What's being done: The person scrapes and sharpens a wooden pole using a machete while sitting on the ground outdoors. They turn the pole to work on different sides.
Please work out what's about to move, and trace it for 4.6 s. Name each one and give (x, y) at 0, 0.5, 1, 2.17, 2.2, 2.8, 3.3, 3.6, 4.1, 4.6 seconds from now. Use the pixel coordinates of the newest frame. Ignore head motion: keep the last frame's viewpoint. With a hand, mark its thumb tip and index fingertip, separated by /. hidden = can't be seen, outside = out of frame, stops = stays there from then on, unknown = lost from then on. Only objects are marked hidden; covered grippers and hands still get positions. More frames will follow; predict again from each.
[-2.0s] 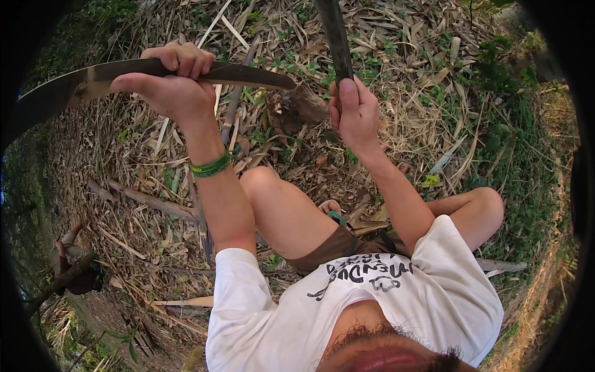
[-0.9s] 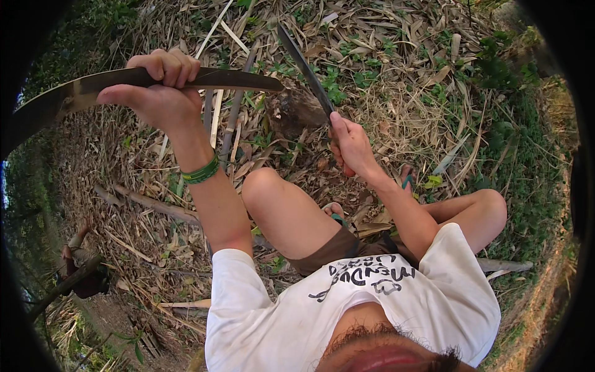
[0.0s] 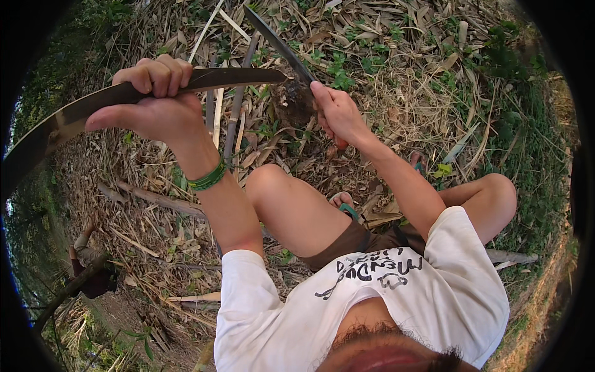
long split bamboo pole: (113, 96) (110, 95) (102, 100) (103, 101) (104, 102) (109, 118) (111, 109) (110, 109) (105, 107) (102, 81)
machete with reddish handle: (296, 63) (297, 40) (294, 40) (304, 86) (303, 80) (300, 28) (298, 49) (293, 36) (303, 43) (299, 65)
left hand: (86, 152)/(146, 97) (86, 150)/(148, 88) (83, 144)/(143, 87) (84, 144)/(141, 89) (83, 143)/(140, 88) (89, 166)/(142, 110) (89, 159)/(145, 107) (88, 163)/(144, 104) (81, 158)/(138, 102) (80, 128)/(144, 74)
right hand: (315, 88)/(320, 117) (314, 66)/(317, 99) (312, 69)/(312, 103) (316, 91)/(322, 118) (319, 88)/(324, 116) (312, 47)/(314, 89) (315, 80)/(316, 106) (309, 65)/(310, 99) (306, 72)/(309, 102) (310, 88)/(318, 108)

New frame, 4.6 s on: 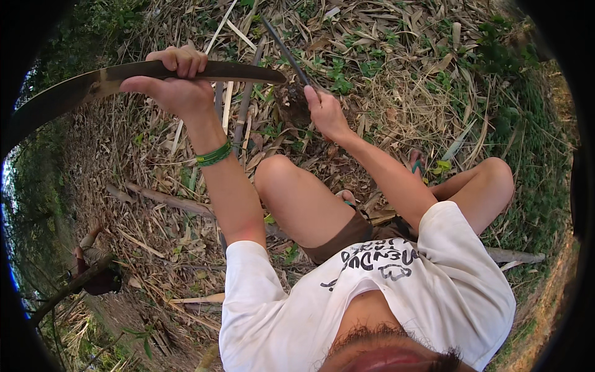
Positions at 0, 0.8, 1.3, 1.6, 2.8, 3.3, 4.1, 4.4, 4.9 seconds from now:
long split bamboo pole: (135, 70) (189, 70) (189, 55) (191, 73) (133, 134) (131, 152) (355, 181) (384, 180) (382, 174)
machete with reddish handle: (297, 69) (313, 102) (309, 104) (304, 106) (312, 66) (301, 84) (405, 10) (447, 5) (432, 20)
left hand: (113, 103)/(168, 68) (100, 98)/(142, 69) (98, 73)/(148, 42) (91, 109)/(145, 70) (117, 142)/(157, 119) (127, 135)/(159, 138) (331, 252)/(359, 231) (322, 161)/(358, 164) (409, 119)/(401, 130)
right hand: (306, 89)/(315, 107) (323, 117)/(324, 134) (316, 120)/(318, 134) (314, 121)/(315, 134) (328, 87)/(327, 109) (308, 93)/(313, 114) (368, 54)/(375, 51) (419, 51)/(414, 44) (443, 69)/(454, 75)

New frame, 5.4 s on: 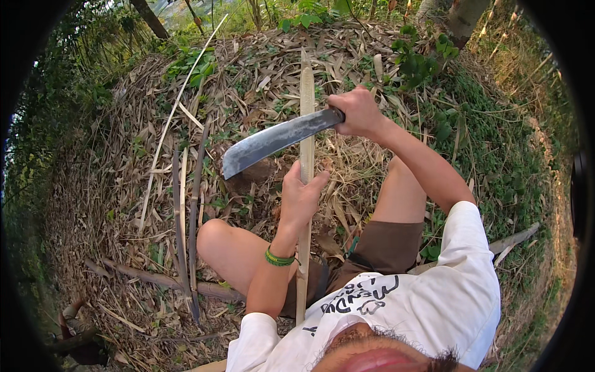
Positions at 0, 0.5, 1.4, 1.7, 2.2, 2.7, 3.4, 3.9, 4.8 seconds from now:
long split bamboo pole: (306, 177) (311, 185) (318, 198) (335, 207) (324, 203) (321, 198) (320, 202) (323, 201) (337, 211)
machete with reddish handle: (288, 133) (288, 125) (295, 133) (349, 49) (300, 136) (362, 52) (389, 45) (309, 150) (364, 48)
left hand: (326, 171)/(320, 172) (322, 187)/(315, 182) (327, 206)/(319, 197) (338, 228)/(330, 215) (332, 210)/(323, 202) (329, 213)/(324, 205) (330, 216)/(324, 210) (330, 209)/(324, 203) (343, 228)/(336, 222)
right hand: (334, 116)/(338, 111) (337, 126)/(342, 120) (344, 130)/(350, 125) (374, 73)/(384, 79) (349, 133)/(359, 130) (384, 85)/(391, 86) (402, 70)/(409, 78) (354, 128)/(362, 124) (388, 72)/(395, 75)

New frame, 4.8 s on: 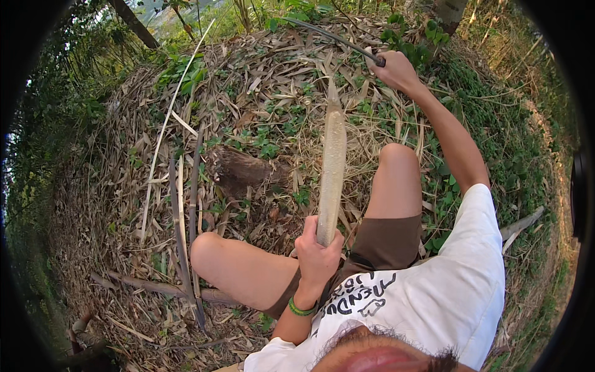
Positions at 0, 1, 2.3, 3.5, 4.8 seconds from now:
long split bamboo pole: (328, 212) (305, 199) (266, 213) (272, 196) (280, 188)
machete with reddish handle: (342, 41) (266, 131) (275, 74) (344, 45) (244, 121)
left hand: (335, 229)/(328, 223) (320, 212)/(314, 213) (254, 149)/(268, 161) (280, 187)/(290, 198) (294, 181)/(292, 185)
right hand: (369, 62)/(377, 65) (327, 133)/(338, 129) (301, 108)/(319, 111) (357, 72)/(364, 81) (300, 122)/(308, 117)

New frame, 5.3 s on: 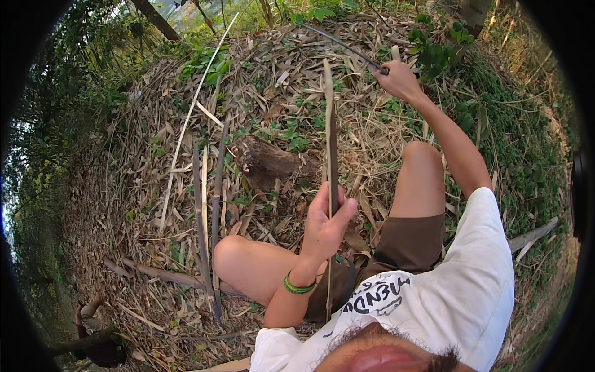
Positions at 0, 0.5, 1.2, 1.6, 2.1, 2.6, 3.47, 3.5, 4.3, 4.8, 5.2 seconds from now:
long split bamboo pole: (333, 191) (315, 182) (300, 192) (307, 197) (323, 181) (322, 196) (309, 221) (309, 218) (95, 236) (66, 211) (54, 173)
machete with reddish handle: (348, 46) (278, 118) (329, 43) (277, 111) (288, 113) (333, 55) (305, 64) (307, 61) (297, 78) (293, 74) (261, 103)
left hand: (352, 201)/(341, 203) (331, 180)/(328, 191) (313, 191)/(309, 201) (287, 164)/(314, 174) (338, 170)/(329, 180) (341, 198)/(326, 194) (343, 258)/(360, 241) (336, 255)/(357, 240) (79, 256)/(102, 224) (81, 198)/(120, 180) (74, 177)/(118, 142)
right hand: (374, 75)/(382, 78) (337, 116)/(345, 113) (356, 79)/(366, 85) (333, 111)/(341, 107) (340, 115)/(343, 111) (360, 77)/(366, 81) (291, 89)/(298, 93) (291, 89)/(298, 93) (298, 102)/(304, 99) (292, 102)/(300, 107) (268, 124)/(285, 130)

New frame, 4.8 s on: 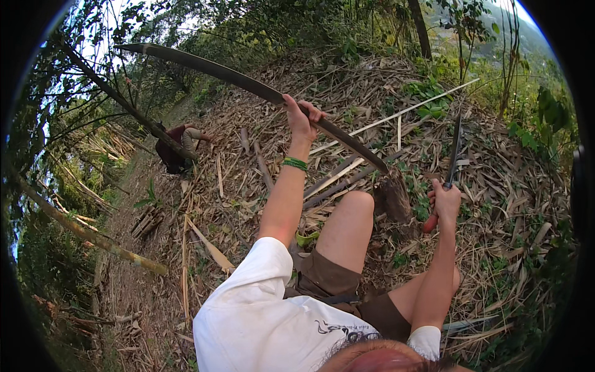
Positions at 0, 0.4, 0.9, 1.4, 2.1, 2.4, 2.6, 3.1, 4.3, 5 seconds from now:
long split bamboo pole: (265, 91) (277, 72) (290, 85) (289, 107) (295, 113) (294, 114) (297, 114) (295, 113) (300, 115) (302, 115)
machete with reddish handle: (453, 163) (418, 160) (405, 175) (394, 158) (398, 166) (393, 174) (406, 163) (402, 167) (406, 162) (398, 175)
left hand: (279, 96)/(307, 112) (286, 86)/(323, 95) (280, 92)/(319, 99) (266, 109)/(306, 119) (261, 115)/(308, 125) (262, 118)/(311, 126) (263, 116)/(312, 126) (261, 115)/(308, 126) (264, 115)/(312, 125) (268, 117)/(316, 126)
right hand: (435, 179)/(437, 187) (409, 175)/(415, 191) (405, 189)/(397, 208) (392, 175)/(386, 193) (395, 181)/(385, 202) (393, 186)/(387, 206) (397, 174)/(389, 193) (395, 178)/(385, 199) (403, 167)/(390, 186) (397, 188)/(387, 208)

